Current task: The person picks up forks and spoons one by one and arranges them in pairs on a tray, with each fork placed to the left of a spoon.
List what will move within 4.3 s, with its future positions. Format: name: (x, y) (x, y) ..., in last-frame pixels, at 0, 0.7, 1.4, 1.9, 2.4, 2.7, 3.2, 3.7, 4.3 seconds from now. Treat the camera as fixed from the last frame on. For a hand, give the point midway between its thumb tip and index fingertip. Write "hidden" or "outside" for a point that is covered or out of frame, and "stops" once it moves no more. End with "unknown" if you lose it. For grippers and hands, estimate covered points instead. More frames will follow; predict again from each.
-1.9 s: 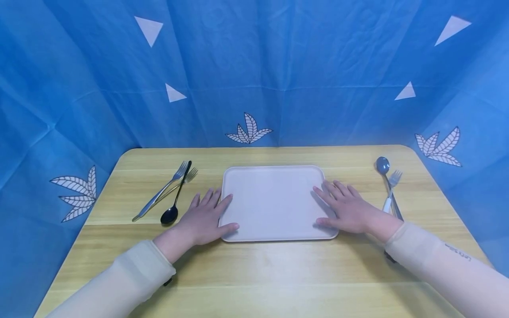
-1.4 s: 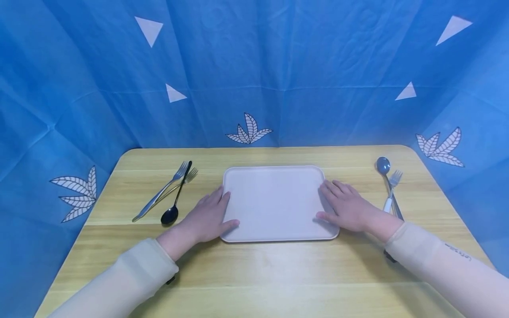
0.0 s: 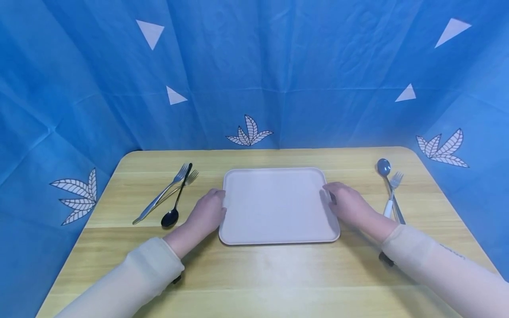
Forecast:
silver fork: (161, 194) (161, 194) (161, 194) (161, 194) (161, 194) (161, 194) (161, 194) (161, 194) (175, 179)
left hand: (221, 200) (221, 200) (221, 204) (221, 205) (218, 199) (210, 188) (192, 180) (183, 178) (170, 180)

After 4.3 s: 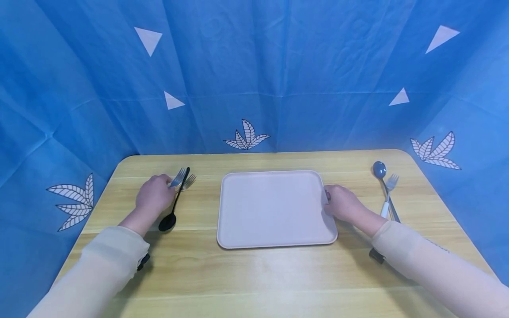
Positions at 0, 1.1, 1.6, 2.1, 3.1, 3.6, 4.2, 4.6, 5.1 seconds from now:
silver fork: (173, 183) (162, 195) (162, 194) (162, 194) (176, 194) (191, 195) (199, 197) (205, 201) (211, 203)
left hand: (168, 184) (160, 194) (158, 195) (160, 196) (173, 192) (188, 192) (196, 195) (202, 198) (206, 199)

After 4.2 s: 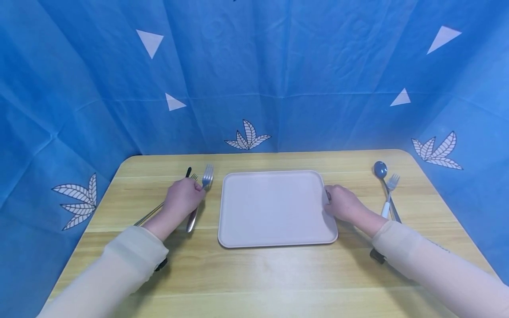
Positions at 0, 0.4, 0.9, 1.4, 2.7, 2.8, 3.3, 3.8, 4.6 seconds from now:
silver fork: (200, 197) (206, 201) (212, 203) (219, 204) (227, 206) (228, 206) (231, 208) stops
left hand: (197, 195) (203, 198) (207, 199) (213, 201) (222, 204) (223, 205) (226, 205) stops

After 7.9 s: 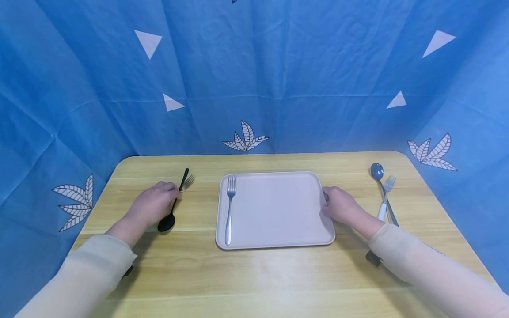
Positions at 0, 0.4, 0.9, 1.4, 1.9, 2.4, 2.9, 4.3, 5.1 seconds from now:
black spoon: (176, 201) (176, 201) (183, 201) (183, 200) (180, 201) (180, 202) (182, 203) (189, 208) (201, 210)
left hand: (171, 199) (172, 200) (179, 201) (180, 202) (181, 205) (183, 203) (184, 204) (191, 203) (203, 204)

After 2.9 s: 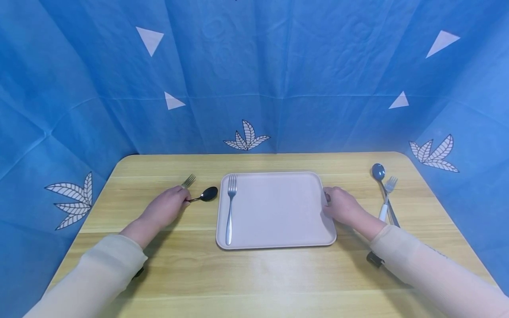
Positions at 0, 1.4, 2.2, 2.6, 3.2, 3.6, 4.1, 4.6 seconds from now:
black spoon: (182, 202) (189, 207) (202, 210) (210, 209) (222, 209) (229, 210) (236, 210) (239, 209)
left hand: (185, 203) (191, 203) (203, 204) (207, 205) (218, 205) (224, 206) (231, 204) (234, 203)

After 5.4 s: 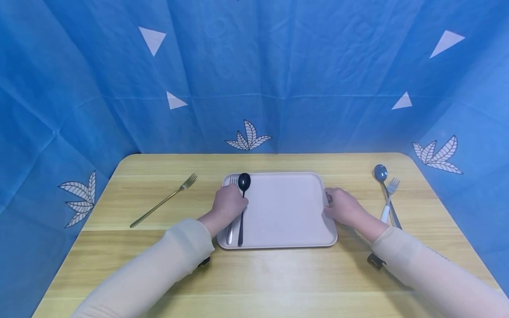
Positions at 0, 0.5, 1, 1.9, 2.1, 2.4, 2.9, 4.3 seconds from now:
left hand: (238, 203) (240, 204) (237, 202) (236, 201) (237, 201) (237, 201) (235, 199) (202, 188)

